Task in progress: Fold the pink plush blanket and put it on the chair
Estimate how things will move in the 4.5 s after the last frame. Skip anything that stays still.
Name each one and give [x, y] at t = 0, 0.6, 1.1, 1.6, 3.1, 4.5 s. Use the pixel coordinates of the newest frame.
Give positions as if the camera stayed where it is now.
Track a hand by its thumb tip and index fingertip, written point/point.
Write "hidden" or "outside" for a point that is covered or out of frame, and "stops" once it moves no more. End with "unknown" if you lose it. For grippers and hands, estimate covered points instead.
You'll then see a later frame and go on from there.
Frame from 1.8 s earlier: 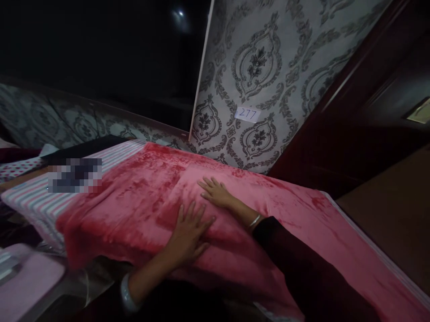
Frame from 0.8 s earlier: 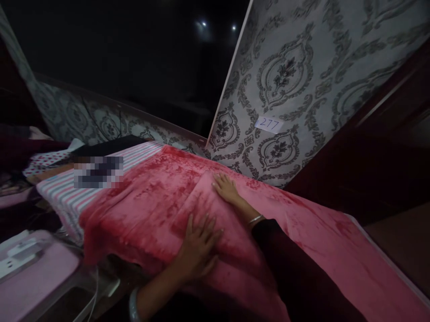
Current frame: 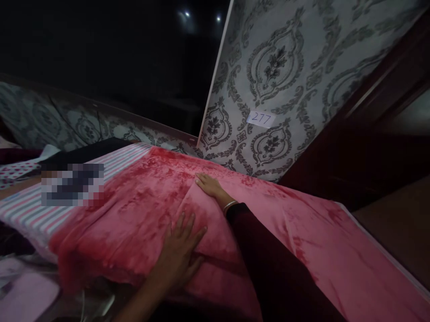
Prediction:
left hand: [195, 253]/[205, 228] [203, 247]/[208, 222] [272, 224]/[274, 212] [273, 202]/[269, 198] [246, 189]/[244, 186] [217, 184]/[215, 173]
right hand: [196, 180]/[195, 174] [249, 239]/[244, 221] [251, 253]/[249, 231] [248, 254]/[248, 232] [232, 253]/[225, 233] [213, 234]/[207, 216]

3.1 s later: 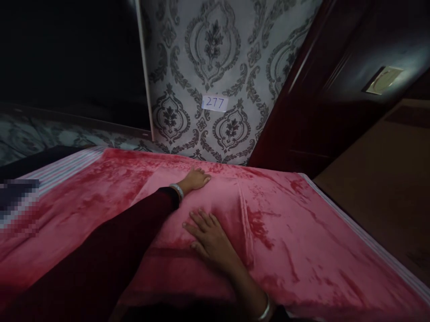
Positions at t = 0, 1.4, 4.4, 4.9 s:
small folded pink plush blanket: [191, 210] [191, 210] [231, 207] outside
left hand: [211, 178]/[211, 175] [178, 179]/[177, 168] unknown
right hand: [189, 244]/[183, 225] [166, 230]/[162, 214] [265, 237]/[275, 224] unknown

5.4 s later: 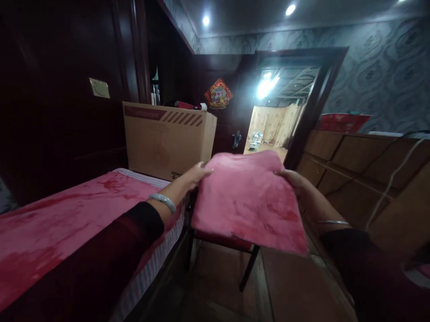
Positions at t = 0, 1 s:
left hand: [216, 169]/[211, 161] [210, 178]/[211, 167]

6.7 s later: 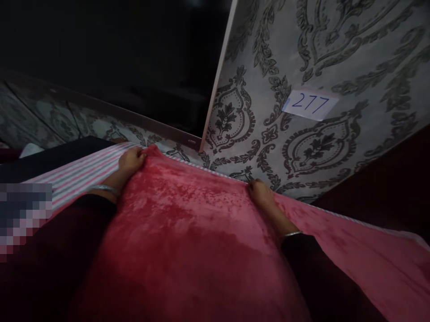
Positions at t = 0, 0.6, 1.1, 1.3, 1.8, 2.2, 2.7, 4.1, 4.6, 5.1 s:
large pink-red plush blanket: [245, 241] [246, 244] [249, 261] [249, 261] [249, 261] [266, 270] [273, 268] [248, 245] [263, 250] [289, 262]
right hand: [251, 186]/[249, 187] [252, 184]/[248, 179] [238, 203]/[239, 190] [264, 231]/[260, 214] outside outside outside [409, 231]/[419, 227] outside outside

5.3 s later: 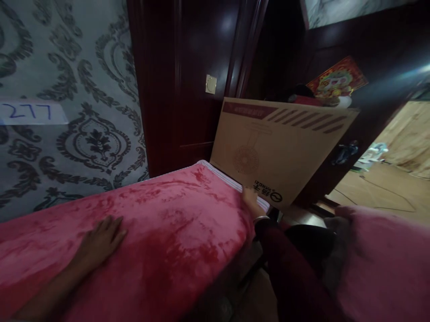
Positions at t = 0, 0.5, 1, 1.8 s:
large pink-red plush blanket: [101, 255] [99, 264] [96, 265] [94, 269]
right hand: [242, 193]/[241, 189] [225, 187]/[228, 186] [228, 184]/[228, 185] [254, 199]/[256, 199]

